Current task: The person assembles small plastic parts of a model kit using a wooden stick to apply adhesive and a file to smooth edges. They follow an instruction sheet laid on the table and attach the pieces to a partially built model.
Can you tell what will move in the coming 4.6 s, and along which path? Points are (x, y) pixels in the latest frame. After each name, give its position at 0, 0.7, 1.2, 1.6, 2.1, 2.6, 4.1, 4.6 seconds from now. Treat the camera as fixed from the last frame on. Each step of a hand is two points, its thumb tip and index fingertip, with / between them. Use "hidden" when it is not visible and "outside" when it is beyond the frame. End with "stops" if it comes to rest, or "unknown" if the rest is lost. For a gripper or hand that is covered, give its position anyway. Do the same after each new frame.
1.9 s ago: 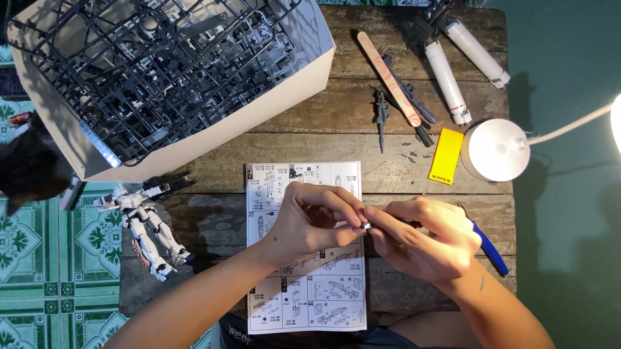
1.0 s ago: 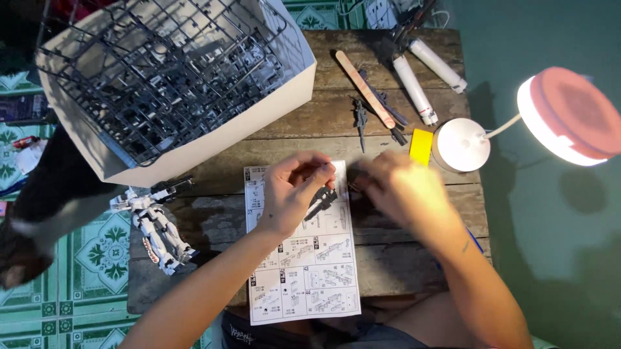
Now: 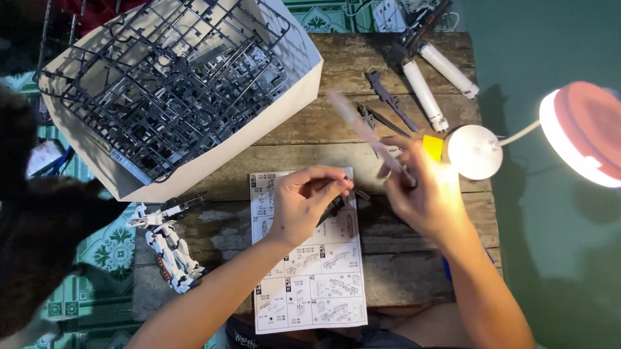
wooden sanding stick: (374, 139) (348, 165) (350, 167) (363, 148) (346, 164) (348, 170) (352, 175) (354, 177)
right hand: (396, 177)/(385, 142) (373, 187)/(357, 177) (369, 187)/(354, 176) (386, 176)/(375, 164) (364, 192)/(356, 187) (366, 197)/(356, 187) stops

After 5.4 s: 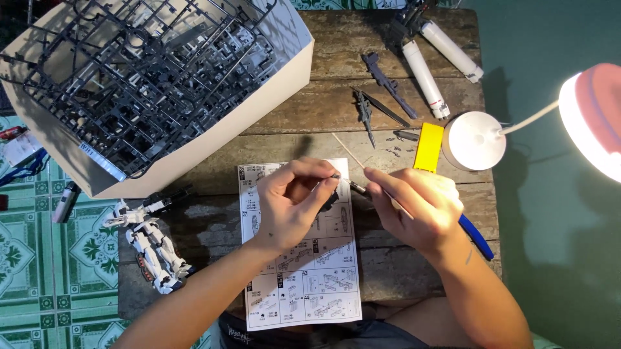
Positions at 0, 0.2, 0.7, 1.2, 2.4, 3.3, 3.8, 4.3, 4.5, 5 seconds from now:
wooden sanding stick: (366, 171) (368, 181) (353, 189) (349, 191) (340, 199) (377, 196) (372, 136) (349, 175) stops
tiny dark plastic part: (336, 177) (340, 180) (342, 177) (340, 173) (342, 172) (334, 168) (331, 158) (335, 162) hidden hidden
left hand: (335, 181)/(333, 175) (338, 183)/(335, 180) (341, 182)/(338, 177) (341, 180)/(340, 174) (340, 179)/(338, 171) (331, 172)/(329, 168) (329, 163)/(327, 159) (331, 165)/(335, 159) (320, 165)/(326, 157) (308, 153)/(316, 148)
right hand: (377, 183)/(371, 174) (375, 197)/(368, 187) (364, 204)/(357, 195) (359, 205)/(352, 198) (362, 209)/(356, 191) (371, 169)/(374, 166) (398, 131)/(375, 112) (366, 173)/(368, 171) (393, 190)/(388, 173) (405, 217)/(407, 207)

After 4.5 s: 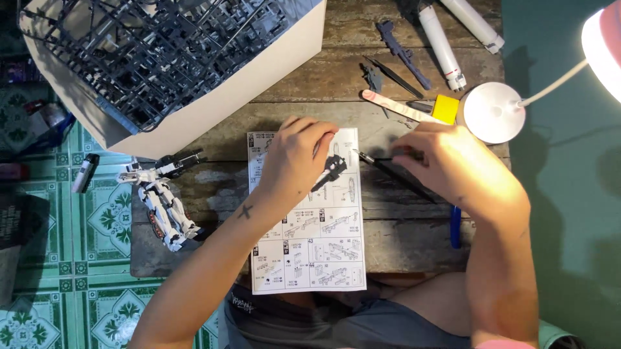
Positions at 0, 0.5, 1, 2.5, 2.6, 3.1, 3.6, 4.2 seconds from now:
tiny gray plastic part: hidden hidden hidden (374, 110) (373, 111) (378, 112) (380, 112) (360, 107)
left hand: (329, 138)/(335, 130) (318, 121)/(326, 115) (280, 198)/(286, 191) (369, 114)/(365, 122) (364, 114)/(364, 123) (371, 117)/(377, 106) (372, 119)/(373, 110) (361, 115)/(362, 113)
right hand: (400, 164)/(396, 148) (412, 194)/(414, 185) (366, 189)/(369, 183) (382, 111)/(381, 109) (381, 114)/(382, 112) (385, 118)/(386, 116) (388, 114)/(392, 113) (416, 141)/(414, 125)

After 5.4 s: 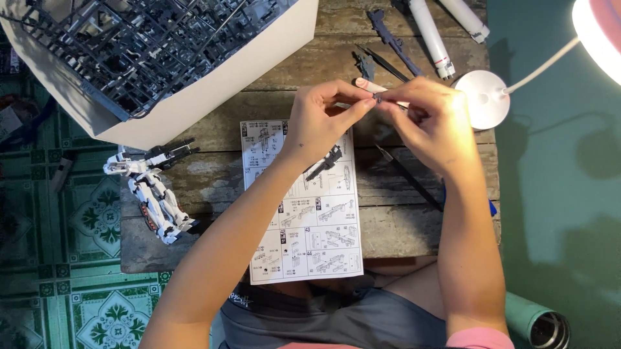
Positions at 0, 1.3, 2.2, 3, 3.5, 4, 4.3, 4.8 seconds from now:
tiny gray plastic part: (376, 98) (368, 94) (378, 102) (374, 111) (376, 117) (376, 113) (372, 115) (365, 118)
left hand: (370, 102)/(370, 96) (370, 98)/(373, 87) (374, 100)/(374, 101) (372, 106)/(371, 114) (374, 113)/(374, 119) (369, 108)/(373, 111) (364, 112)/(369, 114) (360, 114)/(366, 115)
right hand: (382, 107)/(379, 100) (398, 116)/(402, 105) (383, 96)/(382, 100) (379, 107)/(381, 115) (381, 117)/(383, 121) (386, 113)/(385, 112) (386, 112)/(382, 113) (378, 115)/(377, 117)

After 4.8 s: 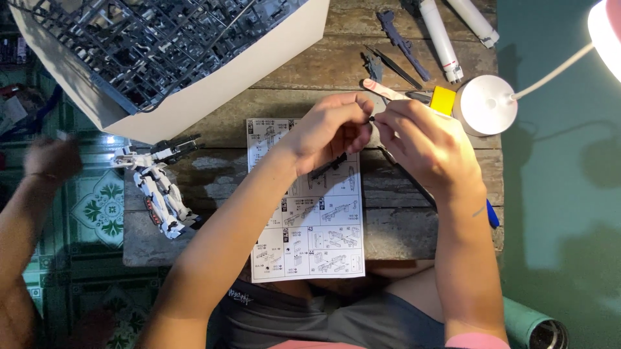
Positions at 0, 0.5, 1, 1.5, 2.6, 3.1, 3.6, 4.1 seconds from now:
black hobby knife: (411, 181) (411, 181) (411, 181) (411, 181) (415, 88) stops
tiny gray plastic part: (372, 118) (383, 108) (377, 98) (372, 90) (368, 98) (371, 102) stops
left hand: (366, 114)/(373, 116) (376, 110)/(379, 124) (364, 104)/(350, 124) (372, 90)/(378, 87) (360, 104)/(363, 97) (363, 109)/(366, 100) (364, 112)/(369, 104) (365, 114)/(370, 104)
right hand: (385, 116)/(384, 118) (392, 107)/(393, 109) (420, 129)/(422, 130) (416, 133)/(410, 133) (387, 100)/(389, 86) (381, 102)/(382, 84) (384, 103)/(383, 87) (383, 109)/(382, 91)

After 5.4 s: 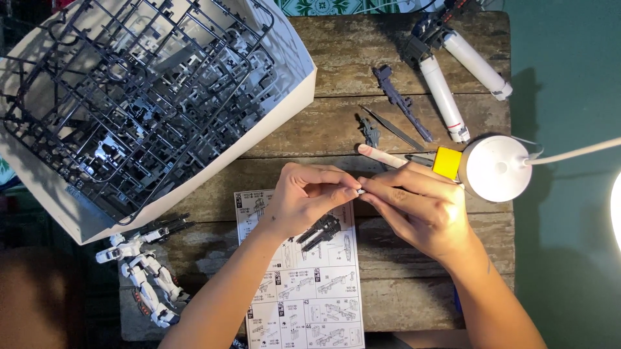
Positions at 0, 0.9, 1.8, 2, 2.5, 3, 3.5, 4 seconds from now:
black hobby knife: (396, 190) (412, 190) (404, 201) (402, 200) (392, 197) (405, 201) stops
tiny gray plastic part: (358, 191) (358, 183) (366, 192) (365, 192) (356, 189) (359, 204) stops
left hand: (357, 190)/(360, 187) (354, 187)/(354, 183) (356, 201)/(358, 192) (355, 203)/(359, 194) (351, 196)/(348, 184) (358, 209)/(350, 200) stops
right hand: (371, 189)/(362, 187) (373, 196)/(367, 189) (384, 192)/(379, 187) (385, 191)/(381, 187) (365, 206)/(366, 190) (373, 199)/(363, 191) stops

